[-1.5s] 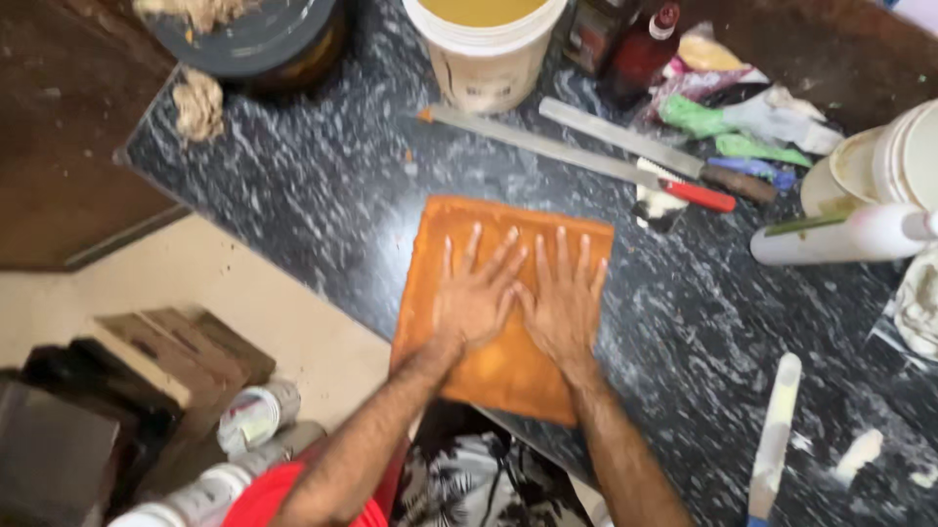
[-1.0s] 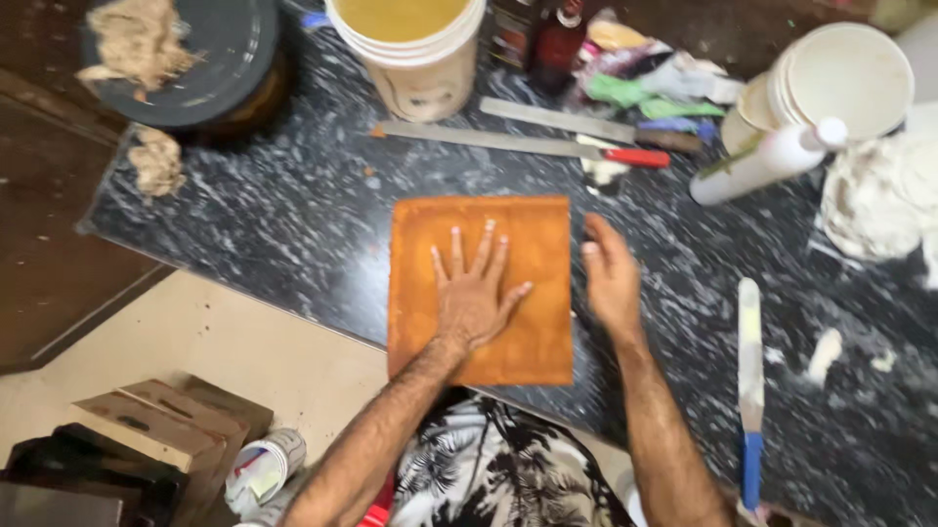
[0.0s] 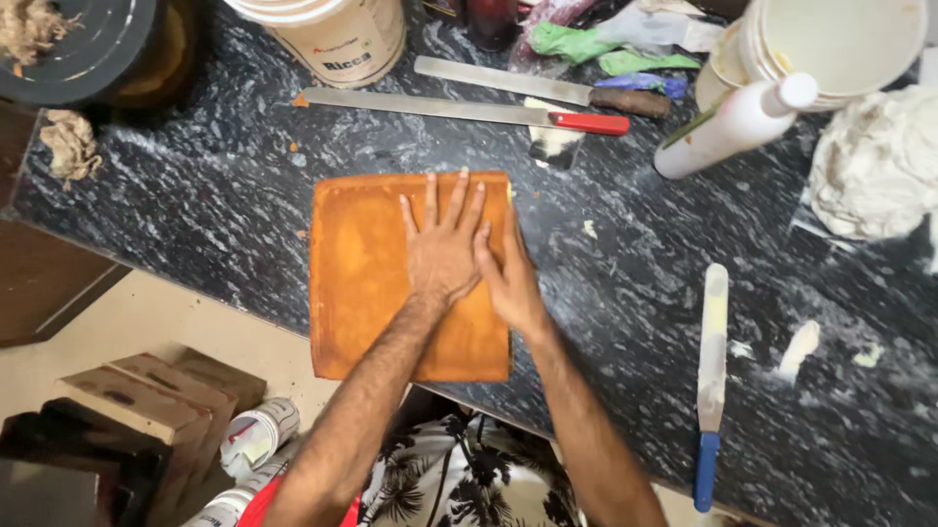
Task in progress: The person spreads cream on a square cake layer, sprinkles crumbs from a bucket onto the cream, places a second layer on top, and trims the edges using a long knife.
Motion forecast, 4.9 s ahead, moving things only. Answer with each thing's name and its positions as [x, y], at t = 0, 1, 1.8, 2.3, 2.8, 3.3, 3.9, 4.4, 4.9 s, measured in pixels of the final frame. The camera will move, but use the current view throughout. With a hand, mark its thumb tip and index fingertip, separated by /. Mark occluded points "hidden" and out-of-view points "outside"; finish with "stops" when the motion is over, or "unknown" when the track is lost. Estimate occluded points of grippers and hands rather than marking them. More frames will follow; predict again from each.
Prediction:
square golden-brown layered cake: [410, 277] [416, 276] [413, 279] [417, 263] [414, 257] [417, 258] [416, 248] [415, 251] [420, 257]
long serrated knife with dark brown handle: [545, 86] [547, 78] [532, 100] [540, 262] [520, 268] [525, 259] [523, 292] [523, 304] [523, 300]
left hand: [487, 232]/[480, 187] [472, 180]/[445, 172] [475, 217]/[449, 168] [511, 220]/[504, 173] [510, 212]/[508, 168] [513, 213]/[512, 168] [514, 276]/[514, 232] [514, 276]/[515, 234] [511, 286]/[509, 246]
right hand: [490, 256]/[515, 219] [590, 139]/[581, 120] [602, 142]/[614, 117] [523, 368]/[553, 338] [510, 361]/[537, 342] [514, 354]/[538, 334] [509, 387]/[533, 364] [511, 400]/[536, 376] [513, 411]/[537, 387]

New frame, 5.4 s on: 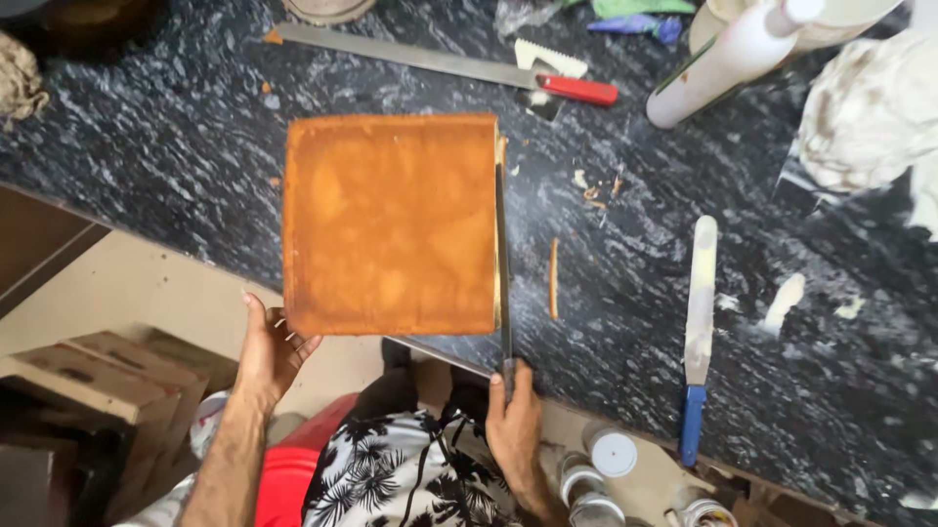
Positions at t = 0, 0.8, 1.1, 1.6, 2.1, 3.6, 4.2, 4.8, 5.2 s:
square golden-brown layered cake: [391, 225] [311, 267] [330, 230] [368, 201] [385, 192] [379, 177] [379, 182] [382, 177] [381, 188]
long serrated knife with dark brown handle: [504, 285] [495, 316] [521, 286] [493, 273] [497, 233] [494, 235] [493, 234] [490, 246] [513, 258]
bunch of cake crust strips: hidden hidden hidden hidden hidden hidden [515, 191] [515, 191] [564, 180]
left hand: [244, 300]/[295, 311] [214, 316]/[269, 306] [260, 332]/[338, 307] [404, 247]/[417, 243] [495, 166]/[502, 119] [487, 216]/[494, 171] [486, 219]/[492, 176] [487, 220]/[496, 174] [493, 162]/[498, 118]
right hand: [504, 375]/[518, 359] [483, 407]/[500, 393] [489, 381]/[514, 369] [462, 366]/[484, 356] [466, 322]/[484, 330] [463, 320]/[483, 325] [460, 334]/[478, 336] [457, 352]/[474, 357] [474, 346]/[488, 350]

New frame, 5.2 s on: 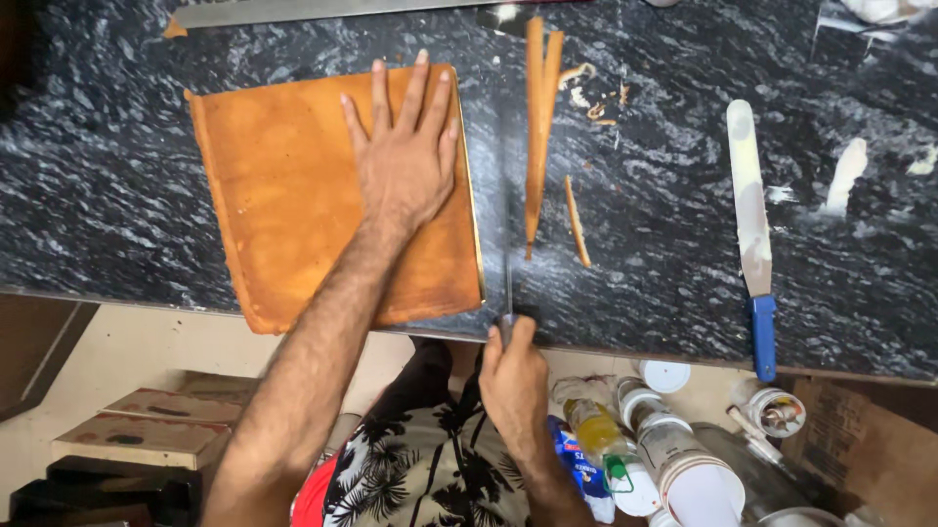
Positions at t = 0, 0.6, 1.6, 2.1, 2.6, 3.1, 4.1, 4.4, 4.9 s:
square golden-brown layered cake: [337, 198] [329, 197] [324, 203] [330, 197] [320, 201] [317, 203] [337, 203] [366, 212] [284, 264]
long serrated knife with dark brown handle: [507, 227] [473, 211] [478, 276] [477, 243] [471, 222] [467, 225] [521, 283] [520, 342] [516, 298]
bunch of cake crust strips: [539, 124] [542, 155] stops
left hand: [452, 129]/[442, 75] [450, 127]/[444, 70] [448, 123]/[438, 67] [467, 231]/[460, 180] [461, 227]/[456, 173] [460, 227]/[452, 173] [185, 336]/[255, 316] [204, 280]/[286, 258] [212, 387]/[274, 338]
right hand: [492, 334]/[508, 334] [476, 319]/[493, 315] [482, 382]/[502, 377] [472, 348]/[494, 338] [469, 336]/[490, 330] [473, 340]/[493, 332] [524, 377]/[537, 374] [511, 400]/[522, 406] [512, 389]/[522, 396]

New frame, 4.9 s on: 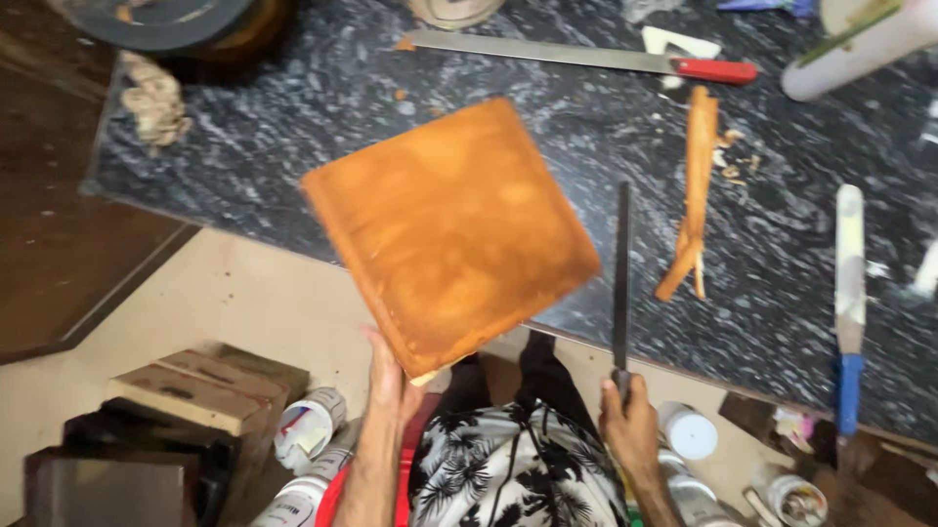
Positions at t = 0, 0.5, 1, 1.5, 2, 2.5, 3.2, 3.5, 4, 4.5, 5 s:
square golden-brown layered cake: [451, 234] [507, 208] [506, 202] [499, 200] [500, 197] [494, 200] [492, 203] [498, 210] [502, 201] [495, 194] [509, 211]
long serrated knife with dark brown handle: [621, 305] [623, 276] [622, 213] [620, 223] [624, 209] [615, 256] [600, 283] [592, 291] [617, 233] [607, 221] [633, 270]
left hand: [377, 321]/[419, 296] [572, 365]/[588, 362] [622, 165]/[630, 118] [620, 166]/[629, 119] [616, 217]/[625, 171] [613, 226]/[624, 181] [610, 233]/[619, 189] [616, 229]/[620, 187] [623, 155]/[631, 115] [622, 155]/[626, 116] [407, 231]/[389, 225]
right hand: [608, 382]/[614, 391] [603, 356]/[617, 362] [600, 300]/[617, 307] [600, 309]/[618, 316] [597, 298]/[615, 303] [594, 328]/[611, 333] [581, 366]/[599, 367] [578, 369]/[595, 368] [602, 313]/[618, 314] [591, 316]/[606, 318] [607, 362]/[617, 366]

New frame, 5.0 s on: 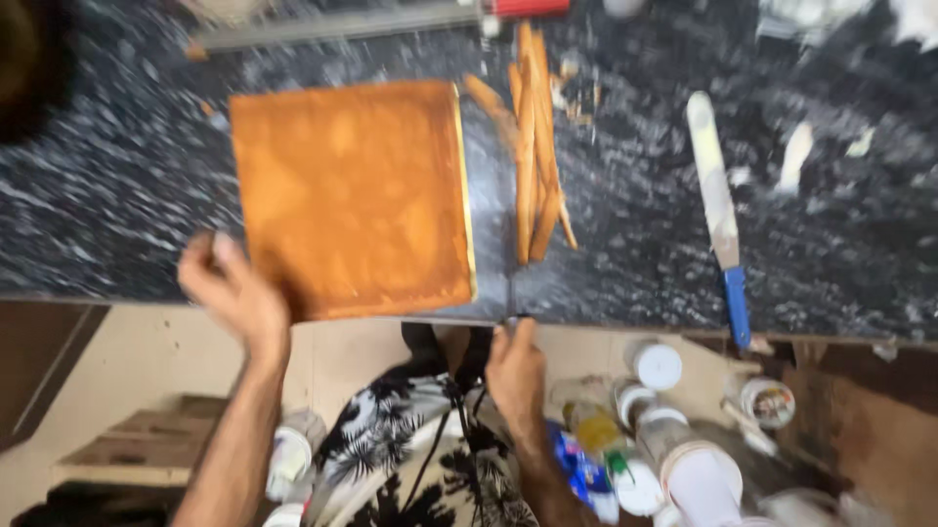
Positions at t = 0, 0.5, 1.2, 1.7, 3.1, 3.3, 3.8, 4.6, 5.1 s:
square golden-brown layered cake: [356, 199] [364, 205] [374, 207] [368, 223] [365, 196] [362, 185] [359, 178] [357, 185] [356, 199]
long serrated knife with dark brown handle: [513, 234] [490, 270] [503, 262] [493, 251] [467, 172] [468, 191] [475, 193] [482, 252] [484, 225]
left hand: [234, 243]/[218, 240] [220, 327]/[289, 311] [249, 271]/[310, 256] [399, 332]/[448, 326] [466, 152]/[464, 103] [469, 165]/[465, 119] [473, 202]/[472, 153] [473, 205]/[470, 157] [457, 152]/[457, 105]
right hand: [500, 334]/[513, 336] [504, 345]/[515, 350] [511, 344]/[517, 355] [497, 339]/[512, 342] [468, 280]/[490, 285] [465, 286]/[487, 289] [470, 296]/[491, 295] [477, 339]/[494, 335] [477, 312]/[494, 309]

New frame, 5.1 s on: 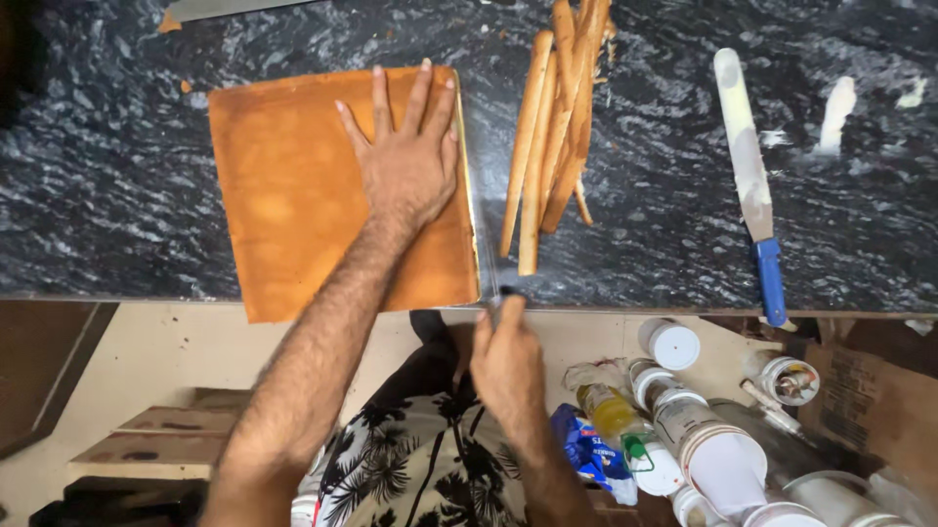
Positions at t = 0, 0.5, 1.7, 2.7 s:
square golden-brown layered cake: [344, 193] [342, 193] [338, 224] [294, 200]
long serrated knife with dark brown handle: [487, 220] [470, 207] [482, 239] [482, 239]
left hand: [453, 136]/[449, 82] [451, 132]/[450, 82] [270, 284]/[201, 231] [148, 314]/[239, 286]
right hand: [484, 313]/[502, 308] [470, 313]/[491, 309] [446, 220]/[472, 160] [362, 234]/[363, 153]

